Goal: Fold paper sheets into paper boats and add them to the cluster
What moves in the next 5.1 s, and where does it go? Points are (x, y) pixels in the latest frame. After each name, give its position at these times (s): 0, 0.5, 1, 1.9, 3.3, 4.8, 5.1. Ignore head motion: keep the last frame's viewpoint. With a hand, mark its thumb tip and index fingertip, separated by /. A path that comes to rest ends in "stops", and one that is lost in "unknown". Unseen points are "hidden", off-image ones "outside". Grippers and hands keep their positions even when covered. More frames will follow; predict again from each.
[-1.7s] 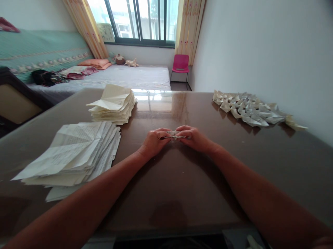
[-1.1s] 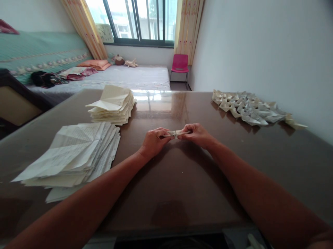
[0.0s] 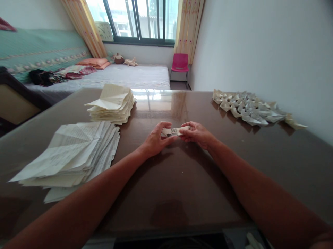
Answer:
cream paper boat: (174, 131) (175, 130) (175, 132) (177, 135) (176, 140) (174, 138) (175, 138)
left hand: (176, 138)/(173, 130) (172, 133)/(172, 128) (171, 134)/(173, 131) (173, 137)/(172, 138) (174, 142)/(173, 131) (172, 140)/(172, 140) (174, 142)/(173, 136)
right hand: (179, 130)/(182, 128) (183, 128)/(183, 125) (179, 134)/(180, 130) (179, 138)/(178, 138) (179, 143)/(175, 131) (181, 141)/(180, 141) (179, 139)/(180, 138)

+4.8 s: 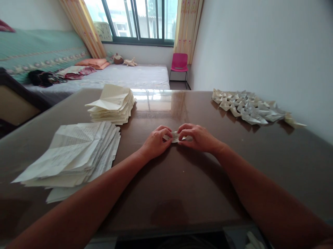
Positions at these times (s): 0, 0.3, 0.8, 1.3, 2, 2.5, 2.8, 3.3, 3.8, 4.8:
cream paper boat: (175, 138) (176, 137) (177, 138) (192, 114) (287, 124) (291, 125) (294, 126) stops
white printed paper sheet: (62, 149) (62, 149) (62, 149) (62, 149) (62, 149) (62, 149) (62, 149) (74, 148) (81, 128) (175, 128)
left hand: (173, 139)/(172, 139) (174, 142)/(173, 136) (176, 136)/(175, 136) (168, 130)/(167, 128) (166, 133)/(164, 130) (167, 133)/(166, 131) (170, 138)/(172, 137) (94, 150)/(86, 139) (97, 140)/(104, 136) (159, 143)/(169, 138)
right hand: (181, 141)/(180, 141) (179, 139)/(180, 138) (177, 139)/(177, 137) (199, 119)/(198, 120) (285, 123)/(289, 123) (283, 106)/(281, 111) (197, 139)/(194, 138) (183, 147)/(177, 143) (184, 144)/(177, 136) (189, 137)/(186, 138)

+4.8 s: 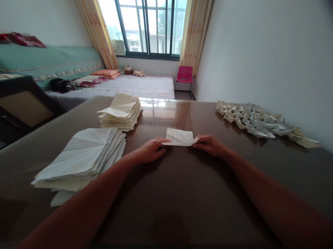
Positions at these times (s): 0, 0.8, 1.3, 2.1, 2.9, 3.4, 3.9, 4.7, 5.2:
white printed paper sheet: (180, 138) (179, 143) (179, 144) (178, 141) (178, 140) (178, 139) (178, 139) (180, 145) (181, 143)
left hand: (164, 151)/(174, 147) (169, 144)/(172, 143) (170, 143)/(172, 142) (177, 154)/(184, 148) (175, 155)/(179, 150) (168, 156)/(168, 157) (171, 149)/(172, 149) (177, 152)/(177, 153) (173, 150)/(174, 142)
right hand: (194, 147)/(191, 148) (192, 143)/(187, 141) (191, 142)/(187, 139) (191, 142)/(187, 138) (196, 153)/(193, 151) (192, 154)/(188, 150) (195, 148)/(191, 141) (188, 155)/(184, 152) (188, 141)/(187, 145)

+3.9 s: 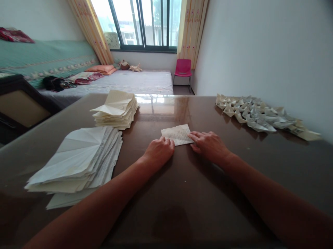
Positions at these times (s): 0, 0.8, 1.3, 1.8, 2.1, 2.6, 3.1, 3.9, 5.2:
white printed paper sheet: (177, 135) (179, 142) (178, 138) stops
left hand: (169, 147)/(170, 146) (175, 149)/(175, 150) (171, 147)/(171, 139) (171, 148)/(175, 143) (170, 147)/(175, 144) (170, 149)/(174, 145) (171, 149)/(173, 147) (174, 155)/(179, 146) (171, 151)/(173, 142)
right hand: (193, 144)/(189, 137) (186, 152)/(182, 149) (186, 138)/(185, 142) (181, 135)/(183, 138) (181, 134)/(185, 137) (181, 135)/(186, 138) (179, 135)/(185, 137) (181, 130)/(178, 128) (179, 146)/(178, 134)

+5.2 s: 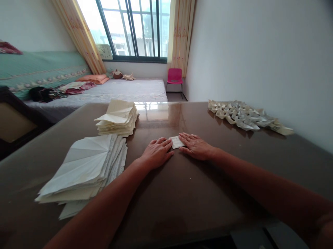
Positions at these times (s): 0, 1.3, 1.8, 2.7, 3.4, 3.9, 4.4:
left hand: (174, 153)/(175, 144) (173, 151)/(176, 151) (170, 153)/(175, 154) (169, 152)/(176, 150) (171, 154)/(178, 152) stops
right hand: (180, 148)/(178, 137) (186, 150)/(180, 148) (183, 145)/(182, 148) (179, 144)/(183, 145) (180, 143)/(183, 145) (180, 143)/(183, 145) (180, 143)/(181, 141)

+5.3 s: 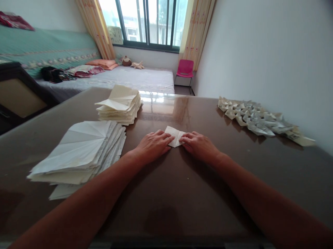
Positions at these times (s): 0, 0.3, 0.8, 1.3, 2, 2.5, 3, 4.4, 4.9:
left hand: (171, 148)/(176, 140) (168, 147)/(172, 145) (172, 144)/(171, 146) (172, 142)/(168, 143) (172, 141)/(169, 142) (171, 140)/(168, 142) (172, 146)/(173, 145) (175, 151)/(181, 146) (173, 145)/(175, 142)
right hand: (184, 144)/(180, 143) (185, 141)/(179, 142) (180, 151)/(180, 149) (177, 145)/(181, 146) (177, 145)/(182, 147) (177, 145)/(182, 147) (182, 148)/(177, 148) (182, 139)/(182, 126) (182, 147)/(177, 140)

